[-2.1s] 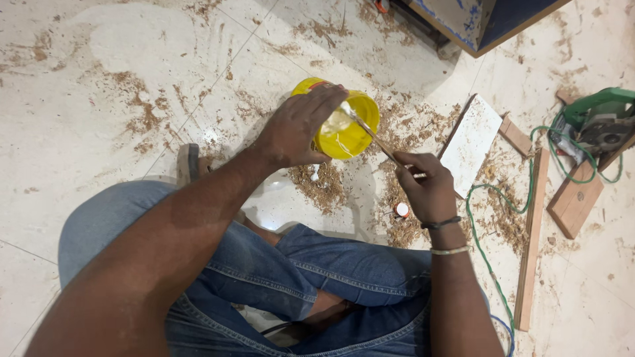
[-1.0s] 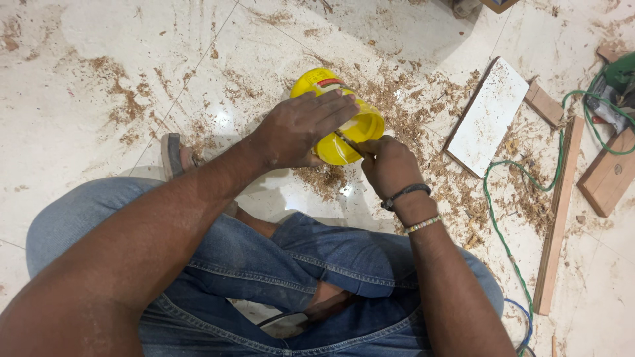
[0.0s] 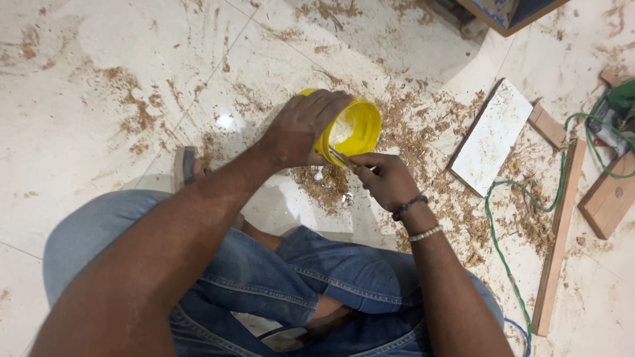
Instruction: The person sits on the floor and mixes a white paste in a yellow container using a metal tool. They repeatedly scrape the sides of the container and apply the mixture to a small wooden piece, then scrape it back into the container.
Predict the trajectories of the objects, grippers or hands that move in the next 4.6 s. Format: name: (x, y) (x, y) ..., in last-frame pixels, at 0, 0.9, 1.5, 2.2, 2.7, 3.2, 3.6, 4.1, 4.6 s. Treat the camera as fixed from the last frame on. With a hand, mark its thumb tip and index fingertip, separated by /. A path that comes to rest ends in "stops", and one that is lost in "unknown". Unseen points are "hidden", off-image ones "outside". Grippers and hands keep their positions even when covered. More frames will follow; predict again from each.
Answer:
yellow plastic tub: (343, 127) (321, 103) (321, 103) (321, 103) (321, 103) (321, 103) (321, 103) (321, 103) (334, 113)
thin wooden stick: (361, 172) (359, 126) (359, 141) (361, 139) (381, 135) (353, 126) (353, 126) (353, 126) (364, 141)
blue smartphone: hidden hidden (215, 284) (206, 304) hidden hidden hidden hidden hidden
left hand: (337, 167)/(344, 97) outside (190, 258)/(279, 247) (121, 301)/(277, 223) unknown
right hand: (358, 170)/(353, 161) (379, 149)/(371, 136) (377, 161)/(371, 148) (377, 159)/(372, 146) (372, 126)/(364, 120) outside outside/(173, 342) outside/(222, 347) (375, 161)/(378, 140)

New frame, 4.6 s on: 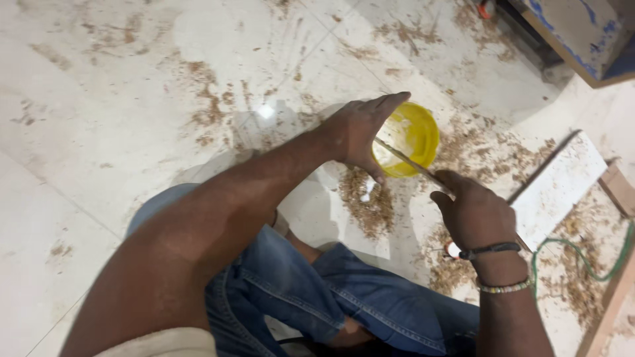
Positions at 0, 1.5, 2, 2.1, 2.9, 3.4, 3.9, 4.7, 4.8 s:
yellow plastic tub: (401, 139) (408, 166) (401, 165) (399, 165) (399, 165) (401, 163) (407, 150) (370, 99) (362, 92)
thin wooden stick: (425, 173) (421, 216) (402, 213) (399, 217) (416, 203) (406, 215) (419, 198) (440, 233) (435, 237)
left hand: (379, 183)/(405, 90) (380, 201)/(409, 134) (379, 182)/(395, 129) (376, 176)/(393, 131) (370, 175)/(390, 127) (373, 176)/(391, 126) (384, 171)/(396, 111) (364, 133)/(348, 65) (353, 127)/(336, 67)
right hand: (430, 194)/(438, 172) (430, 221)/(421, 219) (413, 224)/(404, 220) (407, 226)/(399, 217) (424, 221)/(417, 204) (411, 221)/(401, 214) (432, 206)/(416, 200) (469, 275)/(458, 257) (462, 271)/(449, 260)

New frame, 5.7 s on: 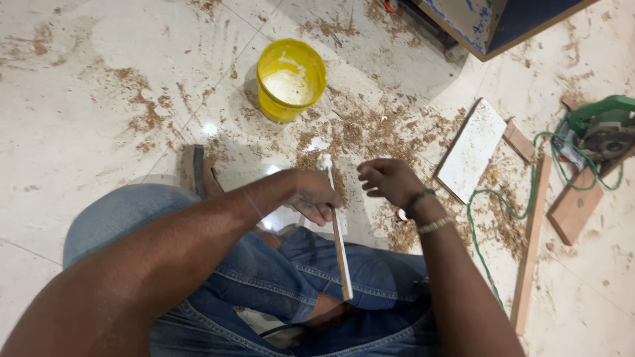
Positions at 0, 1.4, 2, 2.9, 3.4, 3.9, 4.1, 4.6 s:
thin wooden stick: (336, 226) (306, 190) (305, 186) (305, 182) (308, 92) (278, 65) (261, 49) (248, 90)
clump of sawdust and white paste: (316, 165) hidden (328, 157) (326, 160) (318, 159) (313, 159) (323, 162) (318, 157)
left hand: (338, 206)/(331, 212) (322, 175)/(307, 176) (319, 170)/(305, 172) (318, 165)/(303, 169) (312, 101)/(302, 96) (287, 59)/(272, 52) (272, 49)/(257, 46) (262, 87)/(259, 89)
right hand: (360, 174)/(358, 172) (329, 170)/(338, 164) (329, 167)/(337, 158) (326, 173)/(339, 159) (331, 168)/(344, 159) (327, 168)/(325, 156) (331, 180)/(340, 155) (332, 169)/(341, 169)

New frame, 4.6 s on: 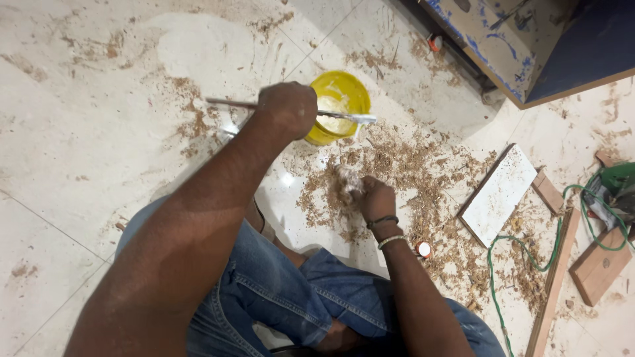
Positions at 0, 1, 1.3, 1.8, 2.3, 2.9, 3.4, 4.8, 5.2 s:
thin wooden stick: (292, 110) (281, 103) stops
clump of sawdust and white paste: (349, 182) (366, 183) (356, 187) (354, 186) (354, 188) (356, 185) (337, 189) (356, 185) (351, 185)
left hand: (304, 108)/(300, 109) (342, 98)/(330, 69) (372, 120)/(361, 99) (384, 154)/(374, 139) (383, 155)/(372, 142) (384, 153)/(371, 141) (382, 151)/(369, 139) (381, 150)/(370, 140) (386, 139)/(377, 135)
right hand: (355, 192)/(364, 193) (364, 191)/(371, 170) (355, 199)/(369, 187) (349, 187)/(356, 179) (356, 180)/(360, 171) (361, 189)/(370, 182) (344, 193)/(343, 180) (351, 200)/(359, 172) (351, 192)/(361, 180)

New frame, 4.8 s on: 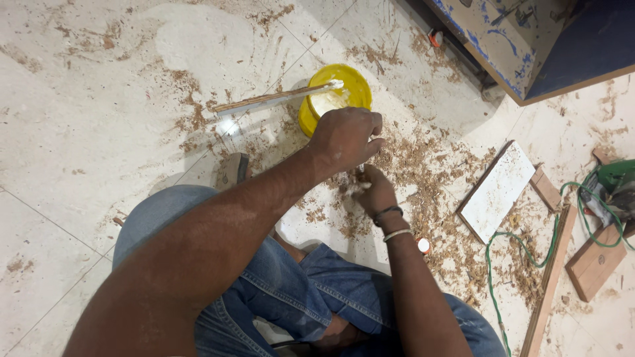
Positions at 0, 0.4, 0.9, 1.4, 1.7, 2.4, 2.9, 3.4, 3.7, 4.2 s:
left hand: (382, 145)/(370, 135) (387, 134)/(378, 130) (390, 131)/(381, 128) (391, 133)/(380, 130) (389, 136)/(380, 133) (388, 142)/(378, 138) (386, 150)/(379, 146) (390, 146)/(382, 142) (391, 140)/(383, 136) (395, 144)/(386, 140)
right hand: (350, 196)/(359, 168) (351, 188)/(360, 176) (347, 182)/(346, 169) (358, 182)/(363, 167) (356, 189)/(368, 181) (361, 185)/(371, 176) (350, 183)/(363, 173) (359, 170)/(371, 163) (317, 185)/(320, 167) (351, 183)/(362, 174)

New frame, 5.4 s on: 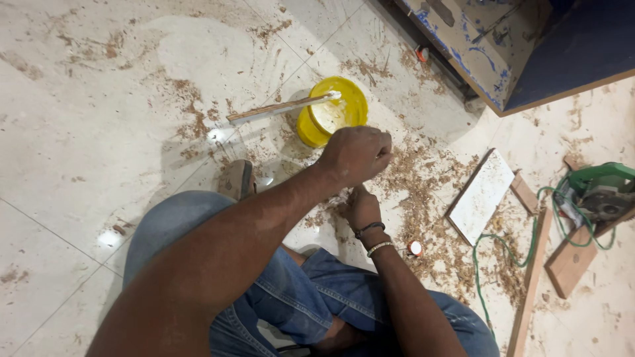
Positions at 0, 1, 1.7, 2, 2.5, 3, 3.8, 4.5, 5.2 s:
clump of sawdust and white paste: (341, 199) (351, 188) (348, 184) (351, 184) (348, 192) (351, 186) (358, 180) (349, 188) (345, 187)
left hand: (389, 158)/(380, 154) (384, 154)/(375, 150) (376, 154)/(367, 150) stops
right hand: (340, 204)/(349, 192) (347, 187)/(349, 180) (340, 185)/(348, 179) (345, 184)/(347, 173) (341, 200)/(345, 184) (346, 192)/(354, 181) (355, 184)/(360, 177) (344, 197)/(352, 179) (342, 193)/(348, 175)

